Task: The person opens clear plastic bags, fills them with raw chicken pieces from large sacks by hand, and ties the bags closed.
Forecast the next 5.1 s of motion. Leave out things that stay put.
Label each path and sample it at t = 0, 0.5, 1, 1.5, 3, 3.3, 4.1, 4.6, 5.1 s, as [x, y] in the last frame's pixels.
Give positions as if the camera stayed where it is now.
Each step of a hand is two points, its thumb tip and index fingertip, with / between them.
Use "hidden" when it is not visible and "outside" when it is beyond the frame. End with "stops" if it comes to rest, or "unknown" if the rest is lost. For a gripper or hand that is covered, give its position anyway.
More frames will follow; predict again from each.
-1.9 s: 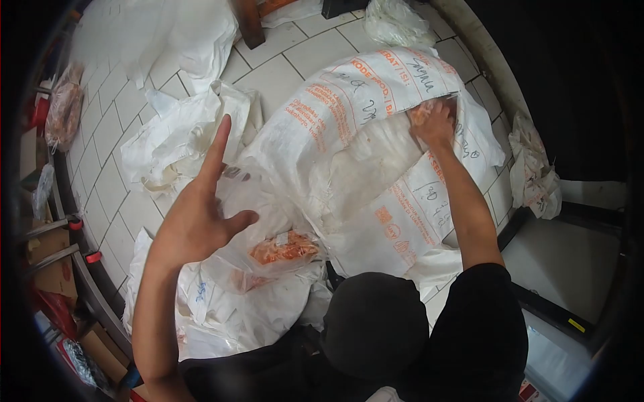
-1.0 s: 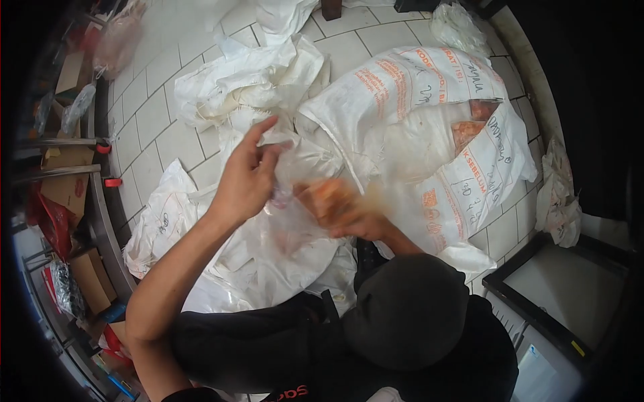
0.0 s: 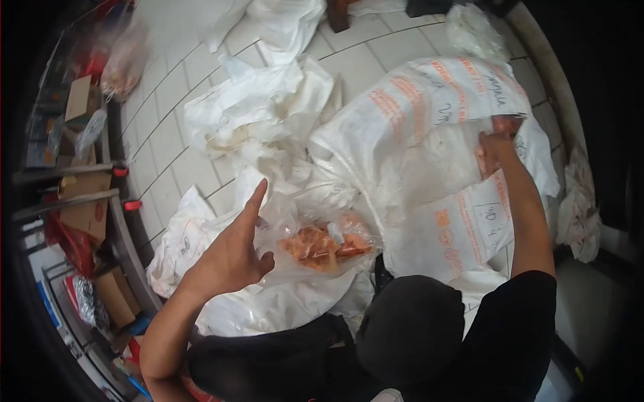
clear plastic bag: [320, 239] [294, 264] [294, 305] [288, 314] [281, 310] [274, 313] [282, 302] [254, 302] [273, 291]
white sack with orange print: [438, 161] [443, 151] [488, 254] [480, 320] stops
packet of raw chicken: [310, 244] [292, 261] hidden hidden hidden hidden hidden hidden hidden
packet of raw chicken: [487, 159] [470, 177] [431, 215] [420, 169] [295, 325] [295, 310] [295, 280] [278, 304] [239, 398]
left hand: [269, 265]/[265, 188] [239, 282]/[217, 239] [276, 256]/[259, 214] [261, 284]/[253, 244] [265, 264]/[265, 228] [287, 272]/[284, 235] [280, 304]/[242, 244] [222, 269]/[204, 231] [195, 290]/[171, 266]
right hand: [489, 174]/[486, 144] [480, 199]/[484, 180] [522, 153]/[530, 159] [414, 183]/[442, 159] [328, 291]/[310, 253] [288, 297]/[276, 276] [321, 248]/[301, 225] [321, 268]/[310, 242] [358, 272]/[339, 252]

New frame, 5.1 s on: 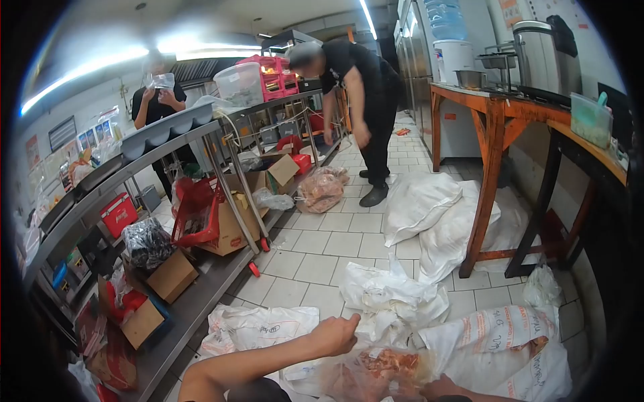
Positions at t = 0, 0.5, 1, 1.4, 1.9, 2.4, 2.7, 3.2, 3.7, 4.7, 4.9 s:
clear plastic bag: [377, 372] [352, 348] [440, 354] [441, 344] [417, 342] [413, 346] [403, 346] [406, 340] [403, 339] [374, 346] [377, 346]
white sack with orange print: [498, 354] [498, 354] [498, 354] [498, 354] [498, 354] [498, 354] [498, 354] [488, 361] [488, 357] [473, 351] [473, 351]
packet of raw chicken: [392, 364] [381, 350] hidden hidden hidden hidden hidden hidden hidden hidden hidden
packet of raw chicken: hidden hidden hidden [539, 370] [496, 374] [375, 356] [358, 356] [396, 342] [392, 339] [361, 346] [363, 345]
packet of raw chicken: hidden hidden [538, 347] [538, 347] [538, 347] [538, 347] [538, 347] [534, 345] [536, 343] outside [484, 391]
left hand: [352, 338]/[353, 319] [303, 281]/[291, 270] [429, 371]/[434, 354] [434, 359]/[436, 344] [408, 321]/[395, 309] [399, 316]/[391, 302] [382, 315]/[374, 303] [387, 309]/[382, 306] [387, 306]/[379, 302] [360, 317]/[358, 312] [353, 312]/[356, 309]
right hand: [420, 392]/[415, 378] [388, 378]/[386, 374] [500, 372]/[502, 369] [534, 381]/[537, 381] [491, 385]/[508, 367] [371, 389]/[383, 355] [360, 392]/[361, 373] [529, 343]/[538, 337] [530, 340]/[539, 338] [502, 388]/[503, 389] [496, 384]/[485, 378]

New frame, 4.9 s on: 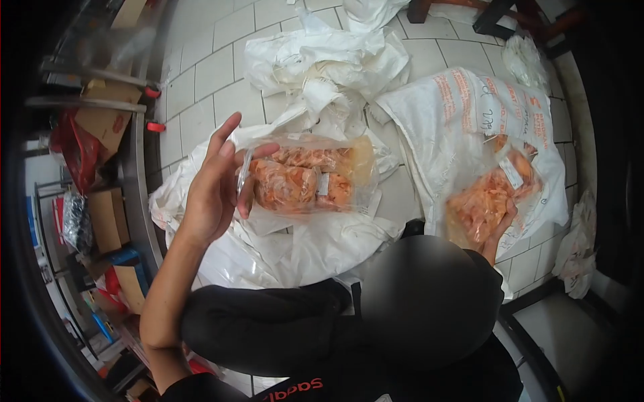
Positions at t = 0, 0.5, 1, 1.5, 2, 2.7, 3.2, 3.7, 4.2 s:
clear plastic bag: [310, 176] [316, 166] [321, 163] [319, 142] [295, 152] [109, 240] [275, 262] [324, 233] [335, 212]
packet of raw chicken: [285, 186] [256, 176] [264, 163] [254, 157] [245, 152] hidden hidden hidden hidden
packet of raw chicken: [490, 197] [291, 167] [294, 162] [269, 159] [274, 142] hidden hidden hidden hidden
left hand: [223, 140]/[243, 117] [203, 133]/[225, 110] [228, 123]/[244, 104] [234, 85]/[254, 75] [205, 107]/[229, 99] [123, 135]/[117, 114] [339, 201]/[343, 180] [345, 195]/[331, 178] [349, 187]/[350, 177]
right hand: [510, 200]/[492, 182] [294, 207]/[315, 140] [303, 146]/[317, 122] [294, 197]/[301, 174] [379, 199]/[378, 185] [132, 323]/[129, 330] [312, 279]/[321, 268] [363, 193]/[363, 191] [350, 157]/[353, 153]

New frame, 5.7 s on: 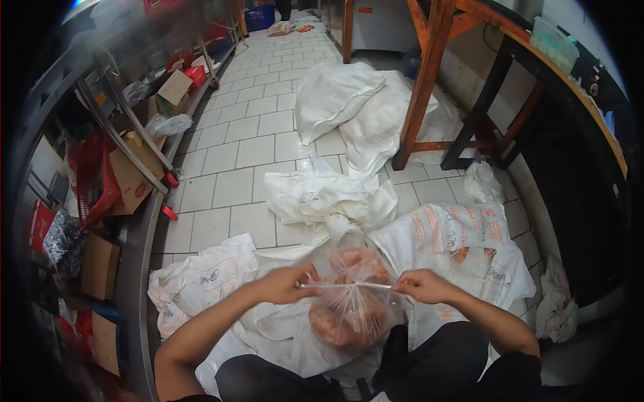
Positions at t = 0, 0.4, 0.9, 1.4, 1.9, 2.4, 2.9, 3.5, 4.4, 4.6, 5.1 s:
clear plastic bag: [349, 305] [370, 308] [368, 308] [362, 307] [360, 306] [363, 302] [368, 304] [369, 300] [362, 299] [361, 304] [356, 309]
left hand: [317, 290]/[308, 284] [370, 286]/[370, 293] [370, 286]/[370, 285] [374, 291]/[372, 284] [367, 294]/[369, 297] [371, 295]/[371, 295] [360, 292]/[350, 289] [361, 292]/[354, 287] [349, 308]/[358, 287] [322, 309]/[310, 300] [325, 323]/[344, 328]
right hand: [399, 284]/[400, 287] [381, 300]/[371, 293] [378, 284]/[374, 283] [373, 278]/[373, 276] [380, 293]/[377, 282] [380, 298]/[382, 294] [388, 302]/[391, 297] [392, 294]/[393, 290] [374, 293]/[370, 285] [390, 293]/[391, 288] [382, 323]/[403, 315]

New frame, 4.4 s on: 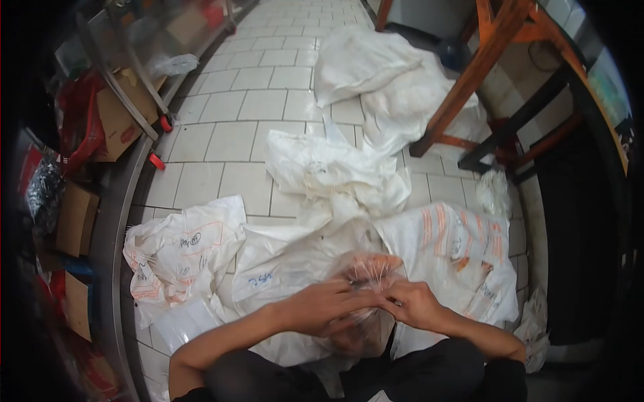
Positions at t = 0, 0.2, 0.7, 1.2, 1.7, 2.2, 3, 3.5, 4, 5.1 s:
clear plastic bag: [362, 305] [355, 310] [338, 327] hidden hidden hidden hidden hidden hidden hidden
left hand: [351, 319]/[366, 298] [313, 305]/[300, 290] [315, 321]/[333, 326] unknown
right hand: [381, 305]/[378, 296] [399, 309]/[401, 302] [392, 352]/[416, 345] unknown

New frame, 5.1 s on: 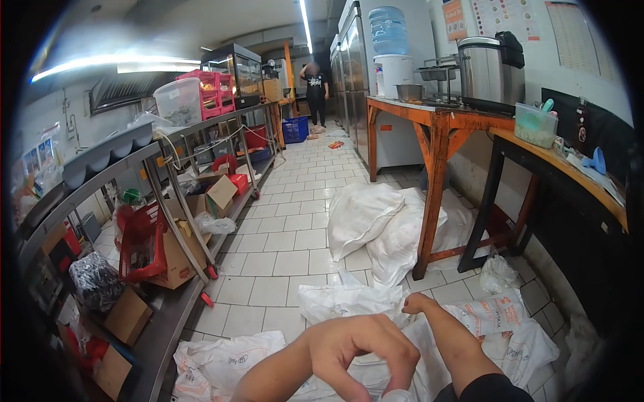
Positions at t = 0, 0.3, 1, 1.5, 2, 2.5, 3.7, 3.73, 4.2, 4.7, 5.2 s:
white sack with orange print: [488, 342] [488, 342] [488, 342] [488, 342] [488, 342] [488, 342] [462, 364] [463, 362] [464, 357] [462, 367] [459, 382]
left hand: outside/[398, 379] [346, 235]/[335, 214] [365, 248]/[346, 217] [316, 343]/[305, 326] [315, 329]/[305, 312] unknown
right hand: [404, 312]/[407, 308] [405, 310]/[407, 306] [409, 309]/[412, 304] [417, 308]/[421, 304] [412, 308]/[416, 303] [415, 311]/[417, 307] [507, 354]/[511, 352] [505, 350]/[509, 347] [476, 307]/[481, 303] [515, 319]/[521, 318] [527, 375]/[527, 370]

